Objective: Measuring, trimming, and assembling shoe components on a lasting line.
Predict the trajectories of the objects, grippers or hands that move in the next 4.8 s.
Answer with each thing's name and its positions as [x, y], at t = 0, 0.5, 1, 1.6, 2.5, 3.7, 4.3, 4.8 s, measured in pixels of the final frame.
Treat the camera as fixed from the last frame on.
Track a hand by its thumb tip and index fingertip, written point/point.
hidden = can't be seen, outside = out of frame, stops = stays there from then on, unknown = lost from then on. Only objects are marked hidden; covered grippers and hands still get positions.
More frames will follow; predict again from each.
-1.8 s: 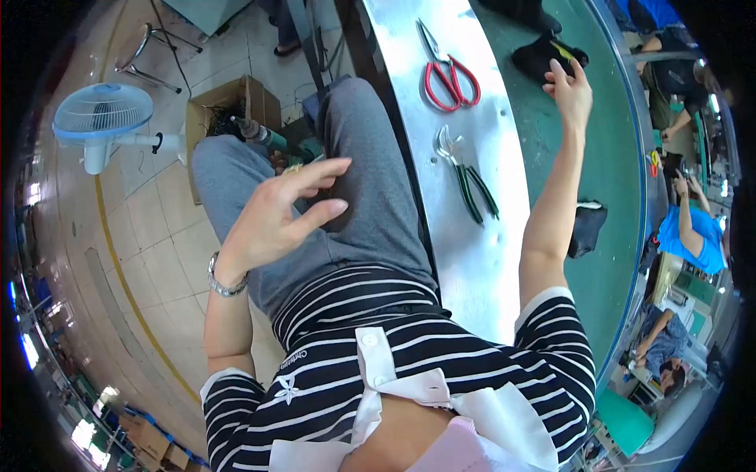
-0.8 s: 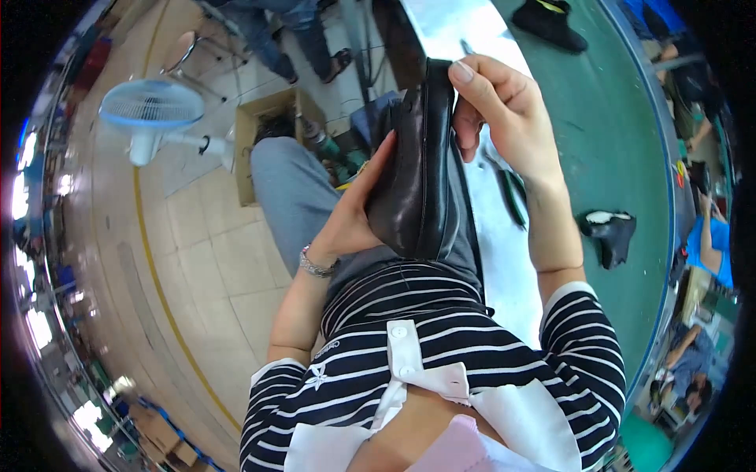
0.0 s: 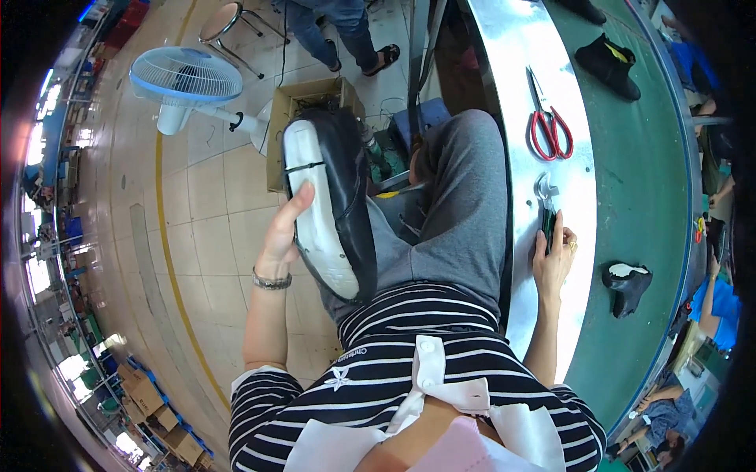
black ankle boot on a last: [331, 203] [373, 181] [373, 172] [376, 174] [382, 175] [362, 176] [370, 179] [375, 177]
green-handled lasting pliers: [548, 210] [484, 190] [379, 112] [386, 106] [357, 69] [544, 205] [539, 220] [539, 220]
red-handled scissors: [547, 119] [547, 119] [547, 119] [547, 119] [547, 119] [547, 119] [537, 126] [380, 195]
thin black tie strip: [305, 166] [357, 126] [369, 128] [365, 131] [370, 128] [344, 128] [350, 125] [358, 122]
left hand: [301, 183]/[324, 180] [357, 141]/[359, 133] [349, 99]/[354, 86] [348, 97]/[358, 84] [359, 113]/[359, 89] [332, 122]/[341, 85] [330, 155]/[318, 126] [340, 148]/[335, 131]
right hand: [540, 235]/[562, 214] [487, 200]/[482, 165] [393, 124]/[403, 108] [425, 139]/[401, 99] [400, 107]/[369, 58] [535, 231]/[551, 199] [540, 144]/[544, 139] [451, 223]/[419, 239]

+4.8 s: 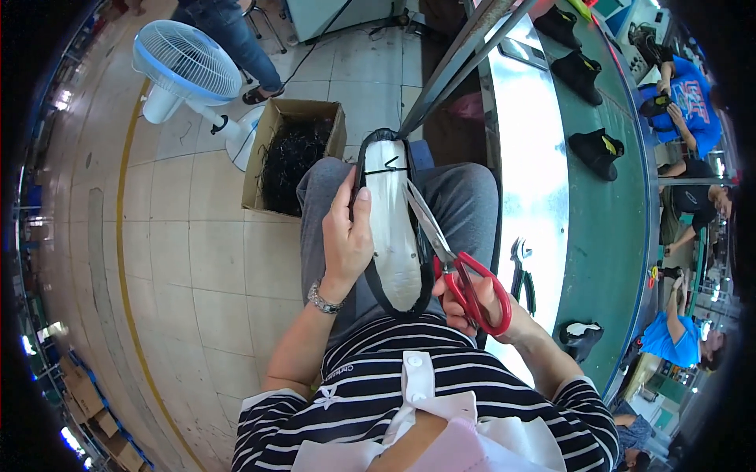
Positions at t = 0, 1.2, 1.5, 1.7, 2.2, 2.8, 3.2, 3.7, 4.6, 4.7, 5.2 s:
black ankle boot on a last: [392, 224] [385, 221] [385, 221] [392, 226] [450, 149] [454, 155] [443, 166] [443, 160] [435, 159] stops
green-handled lasting pliers: [521, 271] [521, 271] [526, 271] [521, 268] [523, 279] [523, 178] [508, 186] [518, 154] [526, 156] [535, 137] [503, 142]
red-handled scissors: [456, 265] [543, 199] [549, 205] stops
thin black tie strip: [386, 168] [260, 168] hidden hidden hidden hidden hidden hidden hidden hidden hidden
left hand: [368, 191]/[358, 169] [284, 158]/[263, 119] [278, 142]/[257, 120] [351, 182]/[343, 141] [466, 135]/[461, 114] [461, 175]/[454, 115] [453, 196]/[463, 141] [457, 191]/[463, 146] [460, 185]/[463, 141] stops
right hand: [485, 286]/[433, 290] [534, 225]/[543, 215] [524, 262]/[537, 251] [505, 279]/[524, 267] [513, 275]/[509, 265] [501, 185]/[488, 151] [485, 203]/[493, 167] [507, 166]/[511, 130] [509, 168]/[514, 113] [510, 159]/[522, 102] [495, 165]/[497, 106]

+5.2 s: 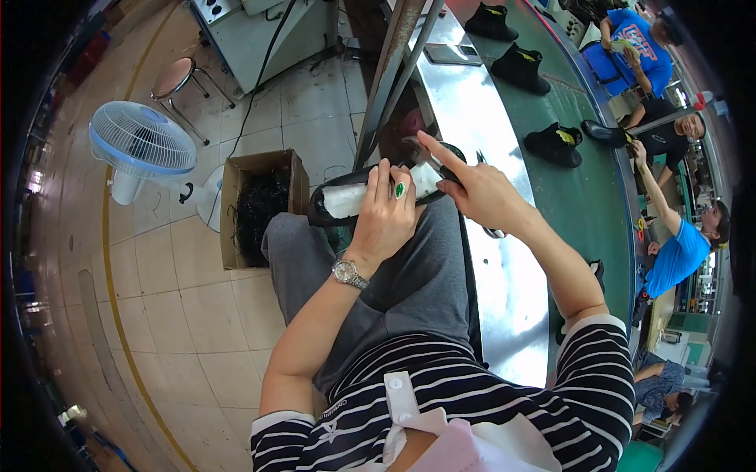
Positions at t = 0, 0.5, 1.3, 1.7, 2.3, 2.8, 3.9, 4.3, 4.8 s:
black ankle boot on a last: [384, 188] [387, 185] [385, 173] [381, 176] [373, 181] [381, 195] [305, 262] [319, 255] [333, 261]
green-handled lasting pliers: [437, 165] [423, 169] [391, 161] [387, 149] [367, 161] [413, 131] [359, 262] [319, 272] [324, 277]
left hand: [418, 206]/[406, 169] [418, 205]/[404, 163] [383, 196]/[376, 173] [368, 206]/[347, 165] [358, 217]/[322, 155] [348, 228]/[308, 152] [263, 271]/[276, 278] [295, 277]/[295, 281] [312, 283]/[311, 278]
right hand: [443, 182]/[430, 125] [437, 190]/[419, 136] [417, 184]/[389, 129] [404, 180]/[386, 119] [381, 192]/[361, 127] [410, 152]/[414, 122] [373, 289]/[365, 254] [364, 281]/[324, 265] [364, 290]/[327, 274]

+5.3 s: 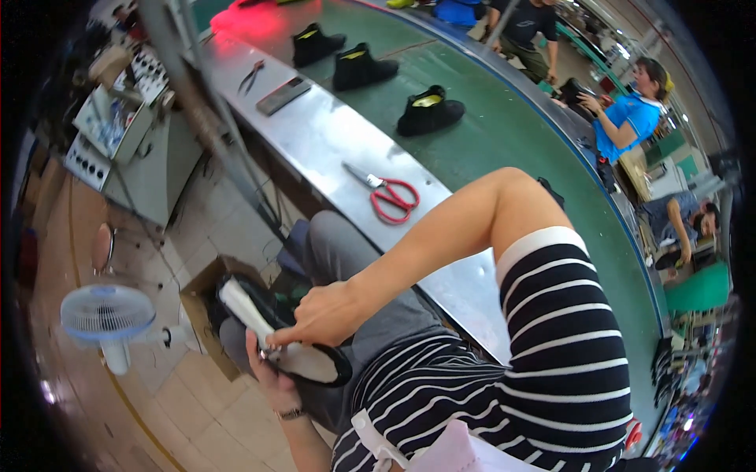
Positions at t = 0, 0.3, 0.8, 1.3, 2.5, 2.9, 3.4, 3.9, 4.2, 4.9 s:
black ankle boot on a last: [278, 330] [292, 321] [293, 325] [289, 331] [291, 326] [288, 328] [288, 326] [288, 316] [281, 333] [283, 298]
green-handled lasting pliers: [273, 349] [204, 420] [196, 365] [215, 405] [235, 426] [235, 434] [237, 451] [248, 448] [288, 337] [449, 216]
left hand: [244, 335]/[264, 326] [266, 319]/[268, 304] [271, 317]/[263, 292] [287, 336]/[267, 302] [300, 345]/[286, 320] [287, 362]/[300, 332] [329, 353]/[322, 337] [348, 363]/[337, 348] [283, 365]/[288, 345] [307, 329]/[271, 304]
right hand: [314, 345]/[275, 346] [314, 335]/[269, 330] [251, 304]/[207, 305] [284, 318]/[242, 320] [300, 331]/[249, 350] [299, 324]/[251, 369] [318, 349]/[272, 386] [338, 370]/[291, 415] [336, 329]/[280, 322] [434, 257]/[429, 231]

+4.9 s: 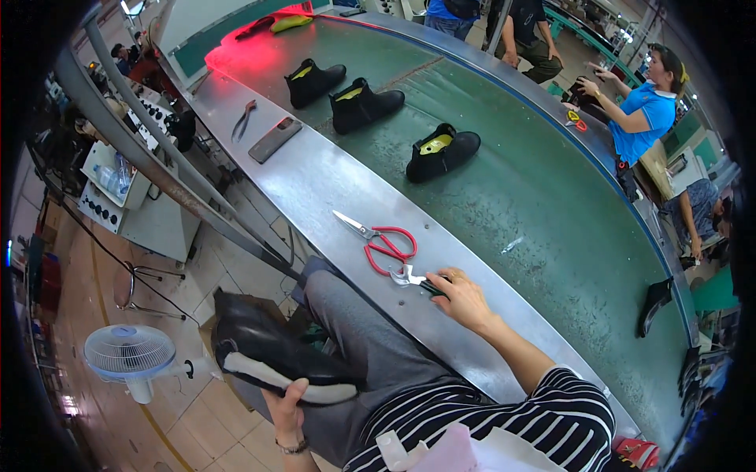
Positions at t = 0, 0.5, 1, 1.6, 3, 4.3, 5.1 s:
black ankle boot on a last: [278, 352] [324, 250] [358, 263] [343, 274] [299, 253] [541, 235] [541, 235]
black ankle boot on a last: [442, 153] [442, 153] [442, 153] [442, 153] [442, 153] [442, 153] [402, 318]
green-handled lasting pliers: [423, 283] [392, 300] stops
left hand: [299, 381]/[269, 355] [346, 308]/[273, 254] [370, 348]/[298, 261] [339, 347]/[299, 293] [322, 321]/[250, 272] [329, 363]/[304, 333] [385, 389]/[335, 326]
right hand: [434, 300]/[427, 274] [424, 312]/[416, 293] [316, 286]/[306, 202] [279, 286]/[267, 223] [325, 296]/[298, 223] [445, 170]/[456, 158] [358, 276]/[375, 278]

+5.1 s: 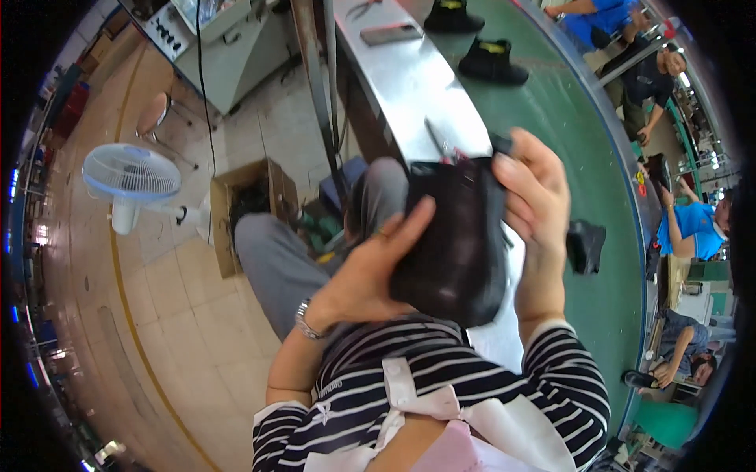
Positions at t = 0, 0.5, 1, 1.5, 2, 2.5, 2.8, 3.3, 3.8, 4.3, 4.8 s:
black ankle boot on a last: [451, 240] [341, 239] [266, 264] [281, 239] [307, 244] [308, 242] [308, 243] [318, 238] [318, 231] [315, 236] [300, 236]
green-handled lasting pliers: [493, 224] [493, 224] [476, 224] [428, 224] [300, 194] [292, 181] [292, 190] [298, 179] [254, 168] [242, 167] [457, 216]
left hand: [420, 295]/[419, 201] [362, 296]/[317, 219] [249, 279]/[262, 265] [258, 204]/[287, 210] [284, 206]/[269, 190] [270, 183]/[276, 170] [269, 185]/[269, 168] [270, 171]/[284, 163] [270, 178]/[277, 160] [281, 192]/[275, 162] [263, 170]/[276, 162]
right hand: [498, 156]/[506, 168] [343, 181]/[339, 181] [474, 242]/[484, 214] [431, 218]/[425, 199] [327, 205]/[309, 173] [301, 190]/[301, 171] [311, 208]/[301, 173] [323, 197]/[303, 169] [303, 174]/[255, 140] [295, 178]/[257, 145] [455, 239]/[463, 204]

